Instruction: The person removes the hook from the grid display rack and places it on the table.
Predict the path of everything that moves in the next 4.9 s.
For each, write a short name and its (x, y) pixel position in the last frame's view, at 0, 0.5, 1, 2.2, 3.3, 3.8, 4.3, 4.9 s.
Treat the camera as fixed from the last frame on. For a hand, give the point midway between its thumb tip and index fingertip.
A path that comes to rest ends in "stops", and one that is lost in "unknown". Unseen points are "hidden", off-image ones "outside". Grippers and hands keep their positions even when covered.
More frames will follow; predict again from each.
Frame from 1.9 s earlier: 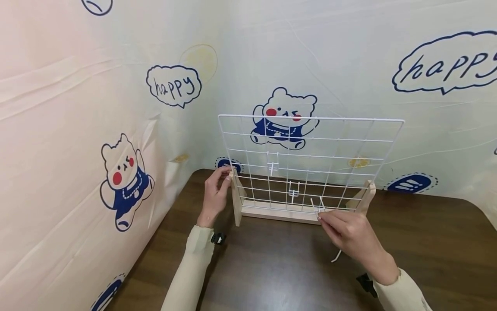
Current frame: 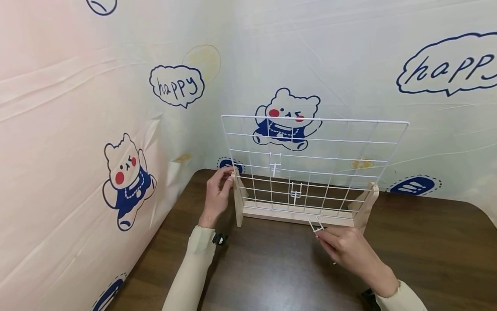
white metal hook: (317, 228) (317, 229) (314, 231) (310, 236) stops
right hand: (311, 239) (310, 243) (307, 246) (309, 254) (306, 260) (307, 263) stops

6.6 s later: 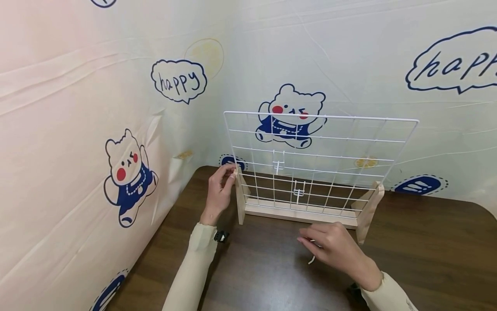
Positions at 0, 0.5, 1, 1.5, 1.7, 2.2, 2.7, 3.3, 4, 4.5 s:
right hand: (292, 238) (290, 231) (288, 222) (285, 215) (283, 212) (282, 206) (281, 200) (276, 193) (274, 184) (272, 180)

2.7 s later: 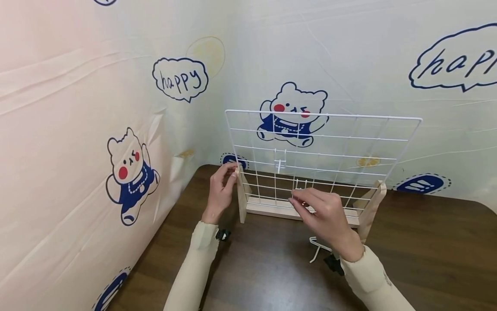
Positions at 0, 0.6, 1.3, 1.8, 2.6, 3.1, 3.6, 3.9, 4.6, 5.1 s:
right hand: (282, 198) (278, 192) (276, 182) (274, 179) (269, 176) (269, 175) (269, 173) (270, 172) (270, 177) (268, 184)

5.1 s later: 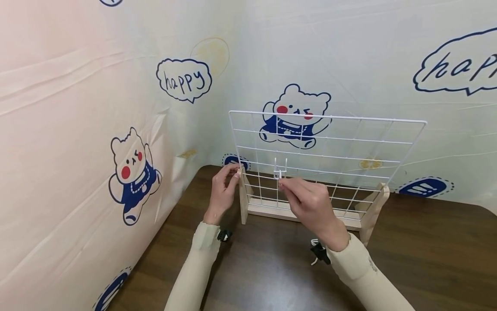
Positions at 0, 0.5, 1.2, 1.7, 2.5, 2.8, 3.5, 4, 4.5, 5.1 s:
white metal hook: (280, 172) (281, 180) (280, 193) (280, 201) (282, 209) (285, 212) (290, 217) (294, 221) (295, 225) (294, 227)
right hand: (271, 186) (272, 195) (272, 208) (273, 215) (275, 221) (278, 224) (282, 229) (286, 233) (288, 236) (289, 237)

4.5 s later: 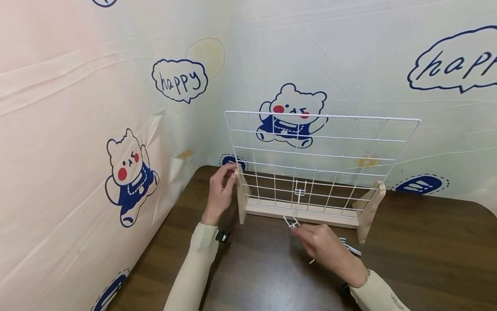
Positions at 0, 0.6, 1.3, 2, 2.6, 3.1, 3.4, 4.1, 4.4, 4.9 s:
white metal hook: (293, 224) (292, 226) (292, 228) (293, 231) (292, 232) (292, 234) (292, 235) stops
right hand: (286, 235) (287, 236) (291, 241) (294, 243) (292, 244) (289, 249) (288, 252) (286, 257) stops

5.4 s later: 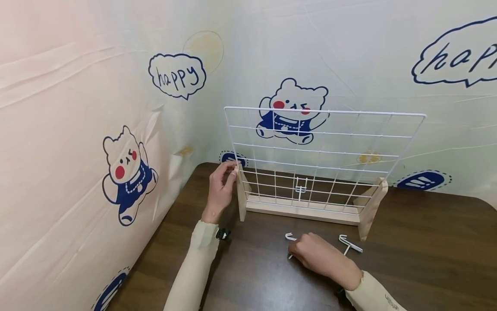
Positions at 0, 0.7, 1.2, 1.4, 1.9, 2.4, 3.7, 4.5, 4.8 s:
right hand: (288, 256) (285, 256) (283, 251) (283, 242) (287, 228) (291, 218) (293, 201) stops

